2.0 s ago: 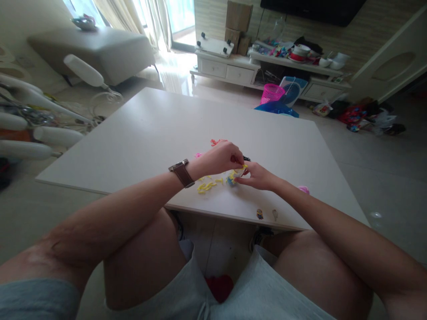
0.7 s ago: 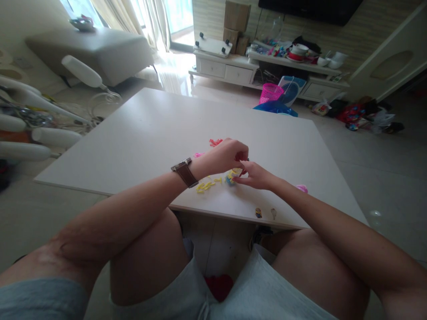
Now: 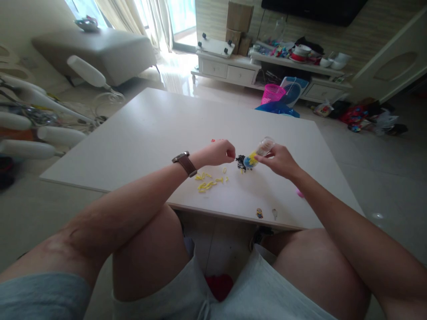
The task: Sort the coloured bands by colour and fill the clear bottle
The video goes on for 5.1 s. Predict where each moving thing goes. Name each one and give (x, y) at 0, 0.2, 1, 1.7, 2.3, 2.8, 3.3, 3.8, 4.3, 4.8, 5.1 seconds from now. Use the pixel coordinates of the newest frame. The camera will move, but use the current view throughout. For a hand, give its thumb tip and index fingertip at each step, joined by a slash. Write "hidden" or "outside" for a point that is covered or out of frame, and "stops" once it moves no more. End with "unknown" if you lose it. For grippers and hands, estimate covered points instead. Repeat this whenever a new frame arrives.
clear plastic bottle: (258, 154) (267, 150) (264, 153) (264, 154) (262, 155) (262, 155) (261, 155) (261, 156) (260, 158) stops
bunch of yellow bands: (220, 180) (220, 180) (220, 180) (220, 180) (220, 180) (220, 180) (220, 180) (220, 180) (220, 180) (221, 170) (222, 175)
left hand: (232, 161)/(233, 162) (232, 171)/(237, 169) (236, 172)/(237, 176) (233, 171)/(238, 171) (233, 172)/(239, 171) (234, 173)/(240, 171) (233, 173)/(234, 174) (222, 169)/(225, 170) (222, 170)/(225, 172) (217, 169)/(224, 167) (217, 168)/(220, 171)
right hand: (252, 159)/(255, 156) (262, 155)/(266, 153) (259, 157)/(262, 155) (258, 158)/(261, 156) (258, 159)/(261, 157) (257, 161)/(260, 158) (256, 161)/(259, 158) (256, 162)/(259, 158) (255, 163)/(258, 159) stops

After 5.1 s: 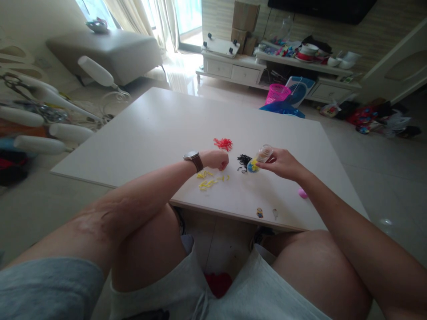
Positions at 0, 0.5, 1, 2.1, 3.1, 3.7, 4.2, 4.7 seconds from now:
clear plastic bottle: (260, 158) (260, 159) (259, 160) (258, 161) (245, 174) stops
bunch of yellow bands: (223, 173) (224, 177) (223, 174) (221, 177) (243, 165) (241, 168) hidden hidden
left hand: (219, 167)/(222, 170) (225, 175)/(229, 179) (222, 174)/(225, 176) (218, 177)/(221, 176) (241, 164)/(242, 170) (243, 164)/(243, 169) (207, 167)/(210, 164) (198, 174)/(200, 176)
right hand: (256, 165)/(258, 161) (255, 165)/(258, 162) (255, 166)/(258, 162) (254, 168)/(257, 164) (243, 178)/(247, 173) (242, 179)/(245, 174) (244, 185)/(243, 178) (245, 183)/(243, 178)

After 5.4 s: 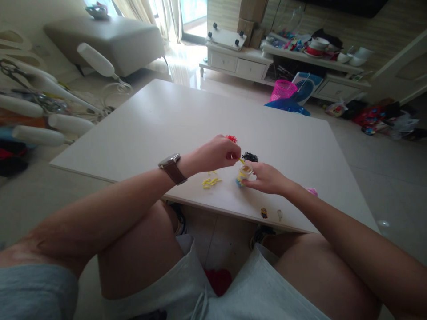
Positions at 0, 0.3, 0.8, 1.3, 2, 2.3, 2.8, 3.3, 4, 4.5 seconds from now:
bunch of yellow bands: (242, 163) (244, 169) (245, 171) hidden hidden hidden hidden hidden hidden hidden
bunch of yellow bands: (212, 181) (212, 181) (212, 181) (212, 181) (211, 177) (212, 173) (213, 177) (215, 181) (251, 157) (247, 166)
left hand: (235, 159)/(235, 165) (235, 163)/(234, 171) (240, 166)/(246, 170) (203, 169)/(210, 169) (207, 171)/(208, 171) (209, 173)/(211, 169) (211, 175)/(212, 176) (215, 181)/(217, 181) (254, 157)/(250, 159) (248, 167)/(248, 167)

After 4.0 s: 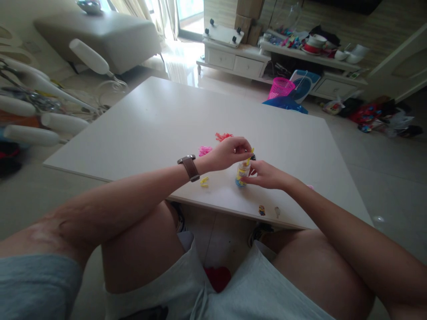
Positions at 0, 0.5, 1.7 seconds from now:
bunch of yellow bands: (249, 155) (245, 163) hidden
left hand: (252, 155)/(248, 156) (247, 165)/(247, 165) (202, 186)/(203, 185)

